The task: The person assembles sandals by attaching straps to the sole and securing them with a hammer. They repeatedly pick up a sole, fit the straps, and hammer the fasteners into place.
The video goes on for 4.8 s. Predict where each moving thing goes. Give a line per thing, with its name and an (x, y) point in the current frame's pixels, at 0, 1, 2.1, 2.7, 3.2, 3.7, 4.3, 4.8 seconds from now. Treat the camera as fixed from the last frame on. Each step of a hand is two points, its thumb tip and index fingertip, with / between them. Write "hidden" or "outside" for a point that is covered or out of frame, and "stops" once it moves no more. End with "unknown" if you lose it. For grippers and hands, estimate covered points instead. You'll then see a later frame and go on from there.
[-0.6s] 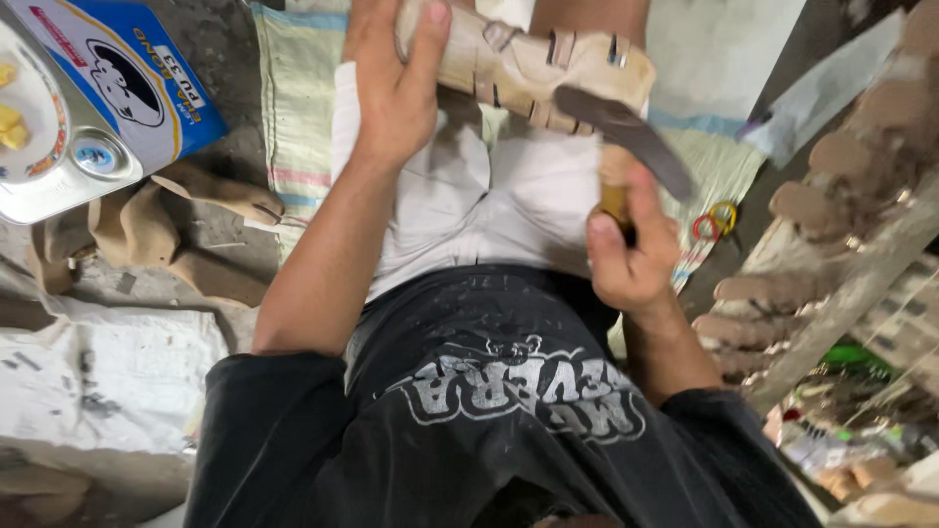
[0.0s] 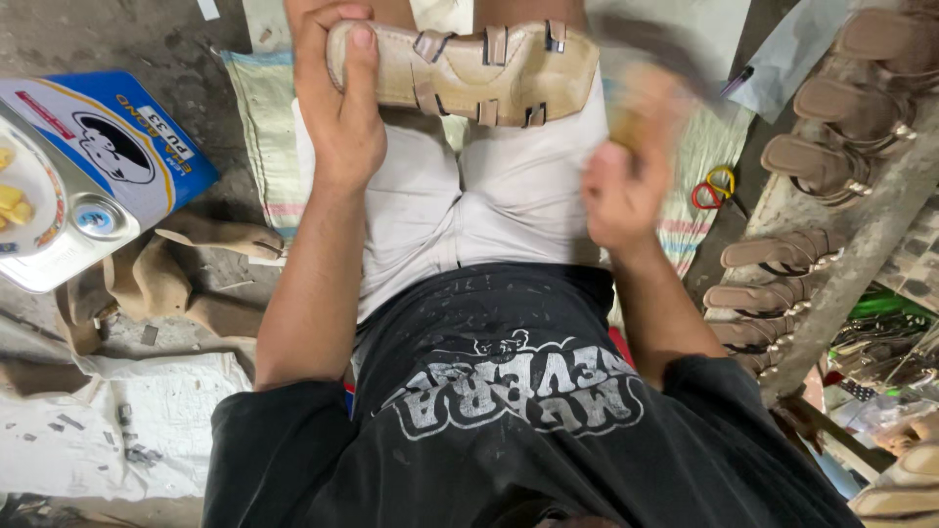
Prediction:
tan strapped sandal on wooden last: (464, 73) (477, 78) (445, 68) (445, 68) (445, 68) (450, 88) (453, 74) (451, 76)
wooden-handled cobbler's hammer: (646, 95) (656, 104) outside (677, 11) (362, 155) (786, 109) (655, 11) (562, 40)
white strip: hidden hidden (244, 292) (252, 272) (346, 224) (527, 147) (461, 85) (461, 72)
left hand: (362, 30)/(362, 22) (375, 48)/(383, 33) (256, 266)/(244, 274) (258, 257)/(250, 265) (321, 253)/(270, 219) (369, 137)/(318, 51) (367, 72)/(330, 25) (380, 68)/(332, 22)
right hand: (607, 151)/(670, 86) (613, 173)/(686, 118) outside (614, 52)/outside (389, 230)/(383, 179) (615, 170)/(687, 120) (565, 88)/(604, 55) (514, 107)/(568, 43)

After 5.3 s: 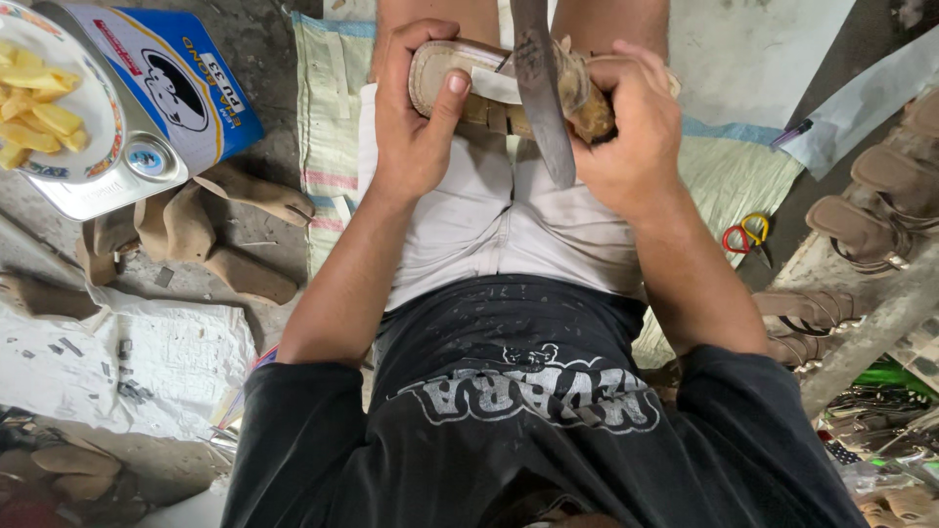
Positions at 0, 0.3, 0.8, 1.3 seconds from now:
tan strapped sandal on wooden last: (506, 88) (495, 84) (533, 88) (541, 92)
wooden-handled cobbler's hammer: (560, 88) (552, 101) (578, 148) (703, 204)
white strip: (502, 87) (492, 90) (529, 101) (562, 105)
left hand: (460, 73)/(446, 36) (452, 68)/(446, 35) (474, 77)/(444, 33) (498, 99)/(467, 21)
right hand: (544, 110)/(585, 82) (551, 112)/(588, 86) (558, 181)/(592, 145) (680, 236)/(689, 218)

